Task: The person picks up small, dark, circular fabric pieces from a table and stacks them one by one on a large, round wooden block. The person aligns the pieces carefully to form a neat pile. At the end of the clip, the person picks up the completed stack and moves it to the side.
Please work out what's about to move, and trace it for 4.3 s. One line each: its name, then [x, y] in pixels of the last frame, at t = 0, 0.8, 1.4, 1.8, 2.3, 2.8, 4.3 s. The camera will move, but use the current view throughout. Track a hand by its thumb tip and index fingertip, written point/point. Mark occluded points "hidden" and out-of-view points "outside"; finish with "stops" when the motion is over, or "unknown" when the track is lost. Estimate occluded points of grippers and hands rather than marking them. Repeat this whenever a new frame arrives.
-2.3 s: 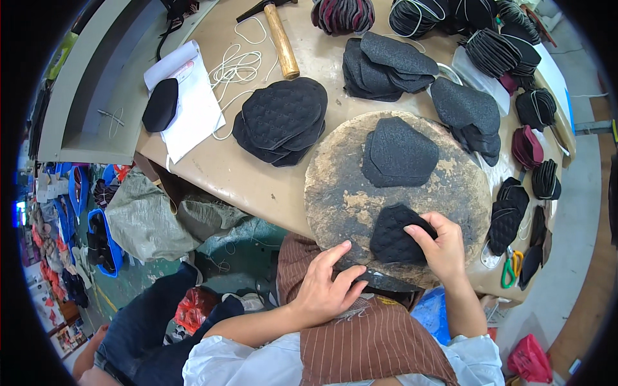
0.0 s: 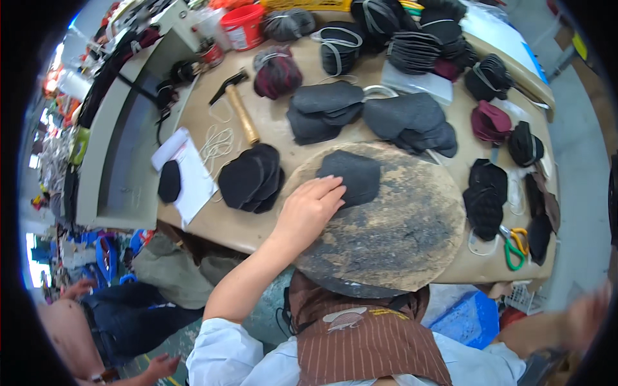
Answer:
black quilted fabric piece: [483, 214] [483, 212] [372, 248] [366, 246] stops
dark grey foam piece: [350, 178] [364, 239] stops
left hand: [338, 202]/[341, 190] [360, 297]/[362, 273] [359, 299]/[353, 271] [356, 303]/[353, 276] [348, 300]/[345, 279] [367, 302]/[355, 249] [360, 305]/[357, 272]

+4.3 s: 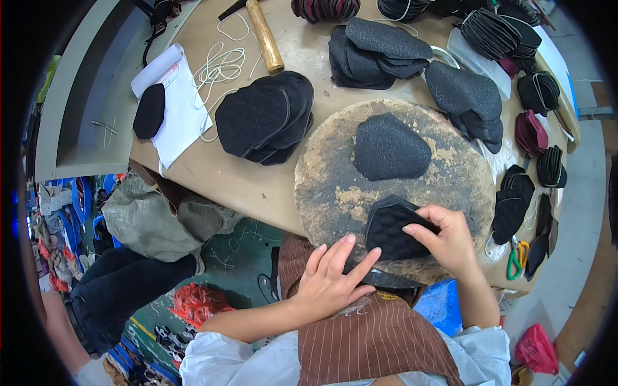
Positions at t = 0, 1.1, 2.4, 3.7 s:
black quilted fabric piece: [401, 232] [386, 241] [247, 100] [247, 100]
black quilted fabric piece: [508, 217] [508, 217] [508, 250] [402, 235]
left hand: [368, 288]/[379, 254] [396, 254]/[382, 196] [368, 292]/[376, 250] [373, 294]/[380, 249]
right hand: [408, 229]/[413, 222] [422, 247]/[439, 240] [515, 248]/[524, 231] [405, 226]/[411, 216]

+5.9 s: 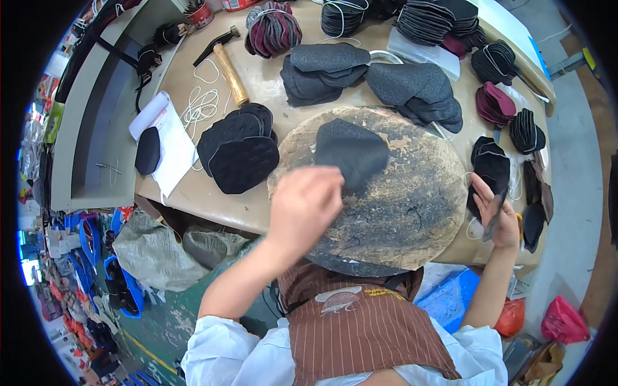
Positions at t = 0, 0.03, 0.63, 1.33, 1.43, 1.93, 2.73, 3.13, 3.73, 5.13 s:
black quilted fabric piece: [493, 212] [496, 217] [373, 230] [374, 225] [374, 226] [366, 239] [243, 170] stops
black quilted fabric piece: hidden hidden [482, 198] [482, 198] [482, 198] [482, 198] [488, 207] [439, 227] [375, 229] [361, 233]
dark grey foam piece: [353, 159] [360, 174] hidden hidden hidden hidden hidden hidden hidden hidden
dark grey foam piece: hidden hidden [348, 147] [348, 147] [348, 147] [348, 147] [348, 142] [372, 225] hidden hidden
left hand: [332, 189]/[337, 180] [338, 206]/[344, 196] [355, 282]/[354, 253] [370, 290]/[368, 241] [374, 289]/[370, 236] [360, 240]/[354, 198] [336, 174]/[339, 165] [361, 271]/[364, 252] [347, 283]/[347, 256] [351, 227]/[350, 208]
right hand: [497, 206]/[489, 197] [495, 207]/[488, 196] [390, 222]/[390, 221] [386, 223]/[392, 220] [389, 228]/[396, 222] [396, 243]/[405, 234] [500, 209]/[500, 204] [451, 220]/[450, 207] [380, 223]/[381, 216] [397, 245]/[398, 230]

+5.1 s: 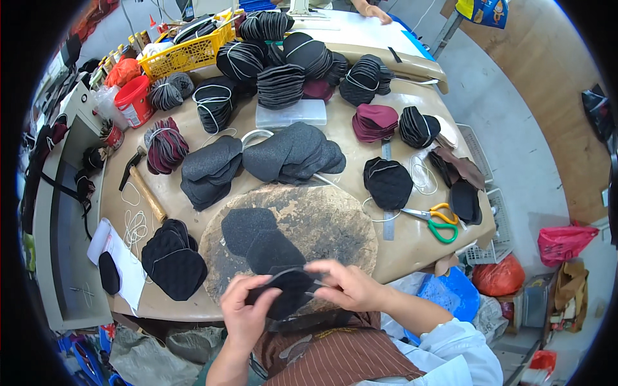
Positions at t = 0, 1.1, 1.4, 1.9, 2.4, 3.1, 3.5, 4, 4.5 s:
black quilted fabric piece: [285, 293] [194, 281] [181, 270] [181, 270] [181, 270] [181, 270] [181, 270] hidden hidden
black quilted fabric piece: [390, 186] [390, 186] [391, 184] [390, 185] [306, 283] [308, 284] [309, 284] [187, 279] [185, 283]
dark grey foam piece: [274, 252] [274, 252] [274, 252] [274, 252] [274, 252] [274, 252] [274, 252] [274, 252] [288, 268]
left hand: [274, 292]/[265, 278] [188, 270]/[176, 260] [282, 313]/[264, 282] [309, 336]/[295, 308] [303, 332]/[293, 310] [299, 335]/[285, 312] [328, 318]/[308, 278] [187, 285]/[161, 266] [327, 316]/[301, 282]
right hand: [318, 292]/[316, 280] [367, 237]/[369, 231] [402, 195]/[407, 171] [408, 191]/[409, 184] [315, 276]/[313, 272] [311, 278]/[313, 273] [322, 274]/[333, 267] [375, 213]/[379, 199] [408, 185]/[405, 169]

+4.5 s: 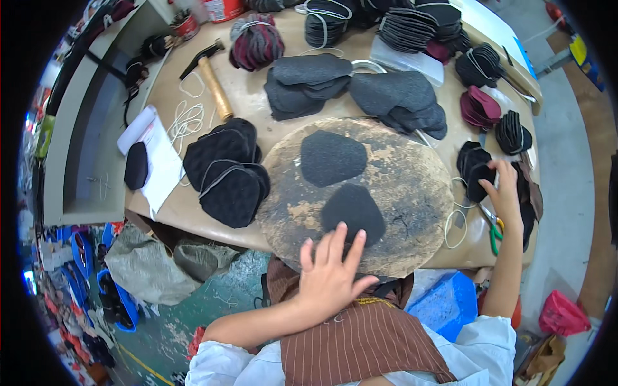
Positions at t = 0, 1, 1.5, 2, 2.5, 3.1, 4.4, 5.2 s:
black quilted fabric piece: [478, 174] [363, 234] [367, 233] [353, 243] [234, 189] [234, 189] [234, 189] hidden
black quilted fabric piece: hidden [472, 165] [472, 165] [472, 165] [474, 166] [385, 237] [370, 234] [238, 192]
dark grey foam piece: [333, 158] [333, 158] [333, 158] [333, 158] [330, 157] [354, 233] hidden hidden
left hand: [372, 280]/[362, 236] [340, 283]/[331, 254] [361, 294]/[361, 242] [340, 238]/[317, 198] [317, 195]/[323, 179] [352, 287]/[352, 260] [375, 291]/[374, 245] [215, 187]/[193, 157]
right hand: [487, 182]/[491, 166] [375, 228]/[375, 220] [372, 230]/[378, 222] [390, 246]/[398, 230] [482, 167]/[490, 152] [400, 230]/[398, 219] [383, 232]/[391, 223] [480, 163]/[489, 146]

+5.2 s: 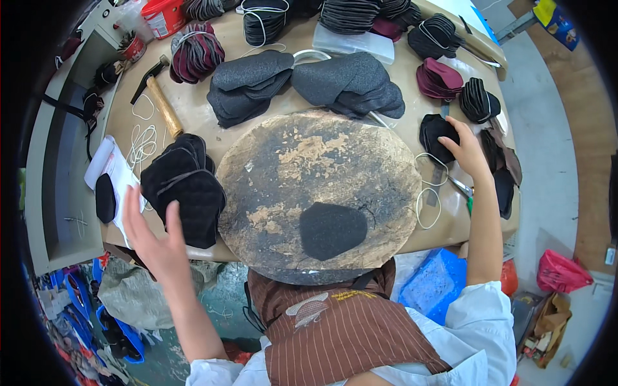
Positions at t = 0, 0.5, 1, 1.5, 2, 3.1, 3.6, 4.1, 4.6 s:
black quilted fabric piece: [439, 138] [406, 194] [330, 232] [328, 231] [331, 230] [197, 216] stops
dark grey foam piece: [251, 69] [251, 69] [251, 69] [251, 69] [251, 69] [251, 69] [259, 64] [265, 135] [328, 231]
left hand: [173, 209]/[146, 185] [322, 287]/[316, 257] [323, 288]/[315, 260] [321, 287]/[302, 260] [348, 289]/[331, 237] [209, 173]/[194, 147] [224, 82]/[234, 72] [251, 177]/[265, 145] [322, 280]/[331, 259]
right hand: [444, 137]/[452, 118] [429, 183]/[429, 172] [346, 221]/[344, 213] [344, 223]/[344, 215] [344, 224]/[348, 215] [394, 222]/[396, 219] [434, 217]/[434, 217] [454, 147]/[459, 135] [446, 145]/[457, 134]

